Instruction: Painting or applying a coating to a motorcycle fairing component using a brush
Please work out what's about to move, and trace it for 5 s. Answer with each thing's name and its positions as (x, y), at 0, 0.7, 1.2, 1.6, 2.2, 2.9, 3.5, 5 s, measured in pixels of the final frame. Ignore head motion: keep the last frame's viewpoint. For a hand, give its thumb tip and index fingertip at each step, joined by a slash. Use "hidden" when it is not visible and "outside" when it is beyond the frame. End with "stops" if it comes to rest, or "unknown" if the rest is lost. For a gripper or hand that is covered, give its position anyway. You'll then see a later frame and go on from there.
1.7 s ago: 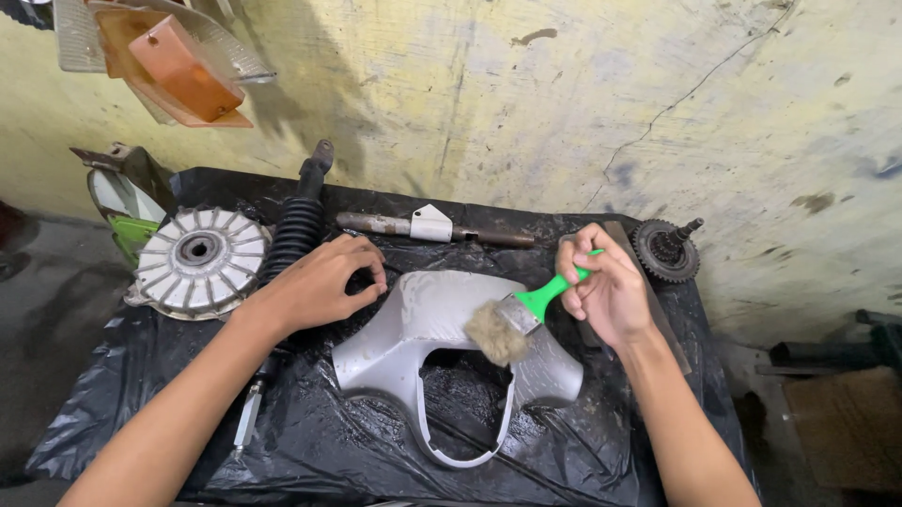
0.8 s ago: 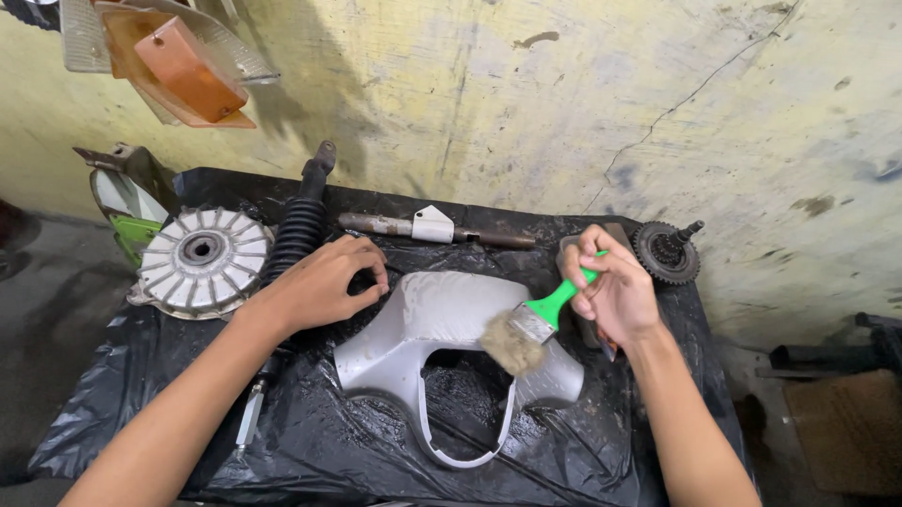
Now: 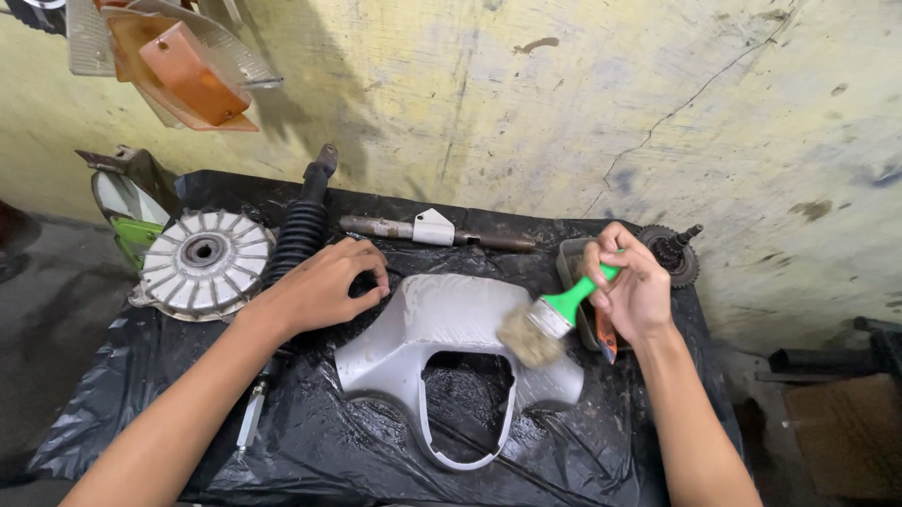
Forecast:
green-handled paintbrush: (561, 306) (587, 301) (589, 294) (589, 297) (590, 295) (590, 298) (595, 335) (547, 262)
right hand: (606, 253)/(612, 245) (628, 249)/(636, 240) (638, 247)/(649, 239) (634, 246)/(644, 240) (641, 244)/(652, 236) (640, 247)/(652, 238) (599, 267)/(604, 254) (605, 238)/(613, 233)

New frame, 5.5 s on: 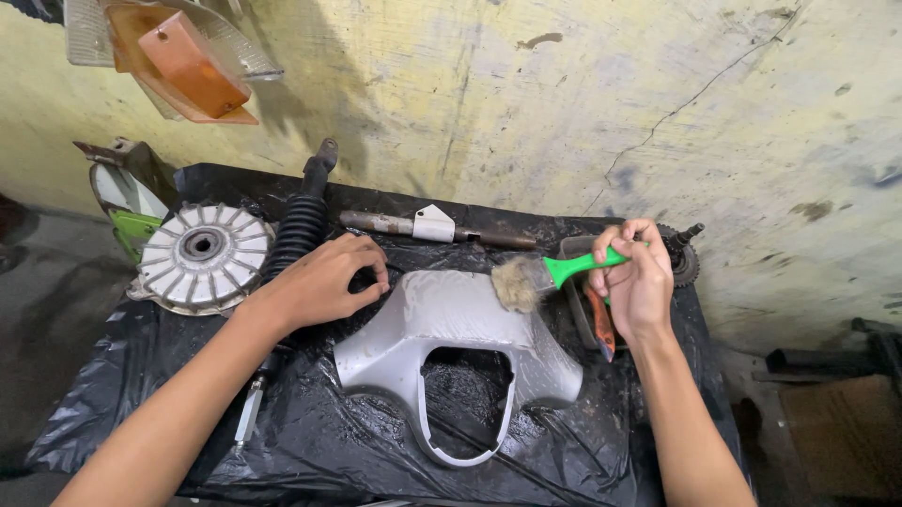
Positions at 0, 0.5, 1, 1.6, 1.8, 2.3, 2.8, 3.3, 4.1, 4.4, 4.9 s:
green-handled paintbrush: (558, 270) (571, 302) (568, 329) (545, 287) (507, 272) (506, 269) (506, 267) (515, 283) (439, 325) (437, 310) (396, 350)
left hand: (384, 287)/(377, 289) (384, 288)/(377, 290) (386, 287)/(377, 290) (385, 287)/(378, 288) (386, 288)/(377, 290) (385, 287)/(378, 290) (385, 287)/(378, 290) (385, 286)/(376, 290) (381, 284)/(382, 288) (382, 272)/(379, 272) (369, 257)/(377, 252)
right hand: (619, 240)/(629, 235) (612, 250)/(622, 242) (598, 263)/(608, 252) (599, 247)/(606, 243) (565, 255)/(569, 251) (566, 253)/(575, 254) (565, 252)/(578, 258) (569, 255)/(584, 258) (498, 322)/(518, 339) (490, 324)/(507, 348) (438, 382)/(452, 402)

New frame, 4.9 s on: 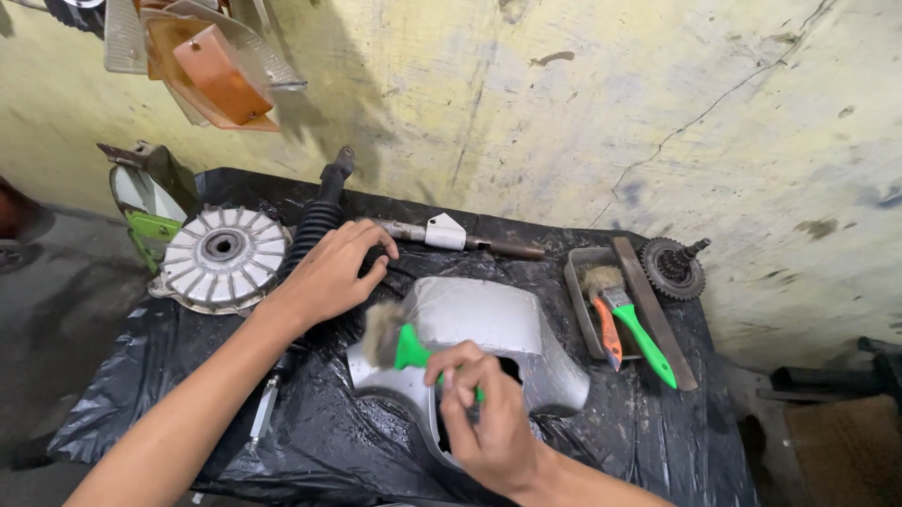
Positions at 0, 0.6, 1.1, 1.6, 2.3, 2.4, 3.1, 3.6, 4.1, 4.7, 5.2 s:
green-handled paintbrush: (413, 351) (440, 303) (439, 401) (433, 415) (492, 484) (522, 478) (543, 426) (503, 392) (586, 349) (580, 295) (566, 281)
right hand: (453, 383)/(466, 403) (474, 317)/(483, 338) (476, 367)/(503, 388) (477, 404)/(496, 420) (525, 461)/(561, 469) (560, 448)/(589, 462) (611, 400)/(637, 420) (577, 384)/(601, 406) (670, 354)/(691, 381) (644, 255)/(667, 259) (618, 237)/(632, 229)

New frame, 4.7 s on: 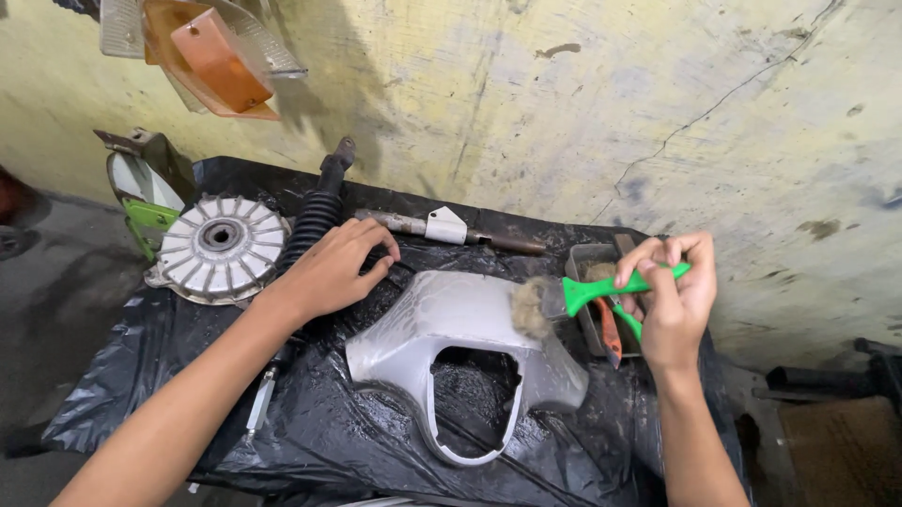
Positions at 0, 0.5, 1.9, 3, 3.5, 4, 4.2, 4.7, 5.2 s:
green-handled paintbrush: (582, 293) (567, 278) (554, 271) (520, 263) (536, 255) (535, 250) (535, 250) (561, 240) (571, 259)
right hand: (647, 253)/(671, 257) (621, 235)/(636, 226) (611, 248)/(623, 244) (572, 251)/(579, 246) (593, 250)/(602, 248) (591, 251)/(601, 248) (593, 251)/(603, 248) (632, 251)/(643, 254) (623, 249)/(636, 250)

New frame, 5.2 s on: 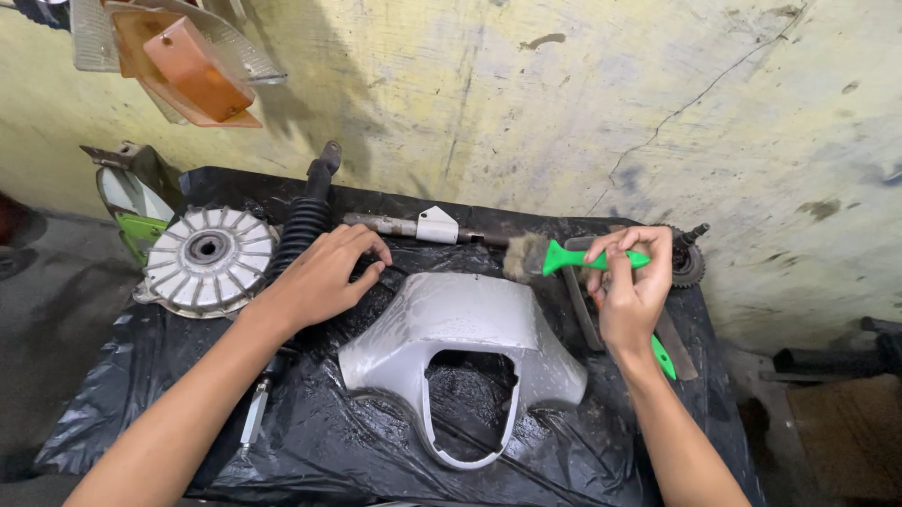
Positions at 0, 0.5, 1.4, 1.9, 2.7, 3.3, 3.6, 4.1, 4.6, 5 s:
green-handled paintbrush: (561, 256) (566, 268) (564, 294) (569, 299) (567, 298) (573, 299) (560, 293) (534, 275) (535, 297) (529, 299)
left hand: (382, 267)/(383, 264) (450, 248)/(445, 258) (501, 243)/(504, 249) (520, 254)/(521, 250) (462, 242)/(469, 226) (402, 258)/(405, 256) (394, 258)/(400, 259) (394, 263)/(401, 260) (394, 271)/(392, 267) (393, 271)/(391, 270)
right hand: (613, 244)/(626, 244) (632, 244)/(647, 240) (628, 252)/(641, 246) (630, 256)/(644, 251) (628, 252)/(642, 249) (630, 248)/(643, 247) (621, 249)/(634, 245) (593, 246)/(611, 248) (589, 255)/(605, 253) (582, 258)/(596, 254)

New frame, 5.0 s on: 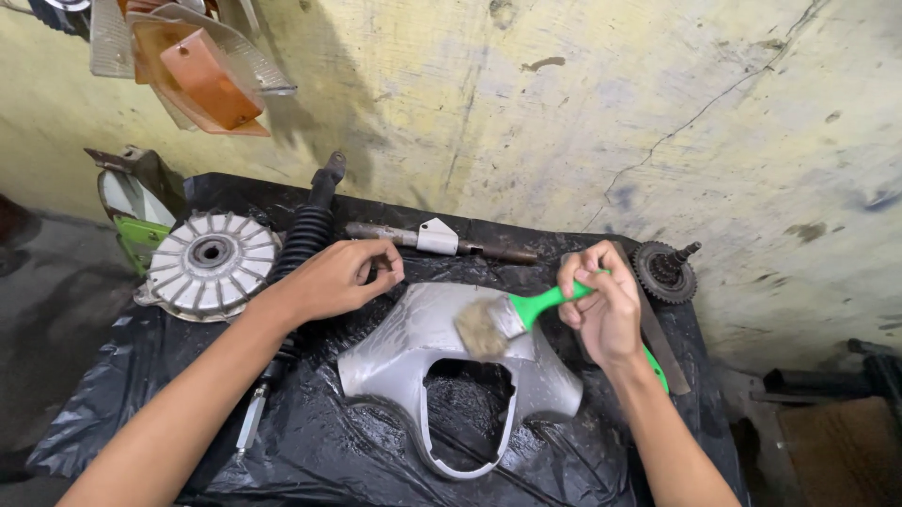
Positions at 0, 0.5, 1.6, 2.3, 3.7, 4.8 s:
green-handled paintbrush: (527, 308) (542, 299) (540, 318) (512, 302) (562, 315) (582, 292)
right hand: (578, 269)/(592, 266) (596, 260)/(607, 257) (584, 265)/(591, 257) (565, 271)/(567, 257) (602, 264)/(608, 251) (633, 254)/(645, 247)

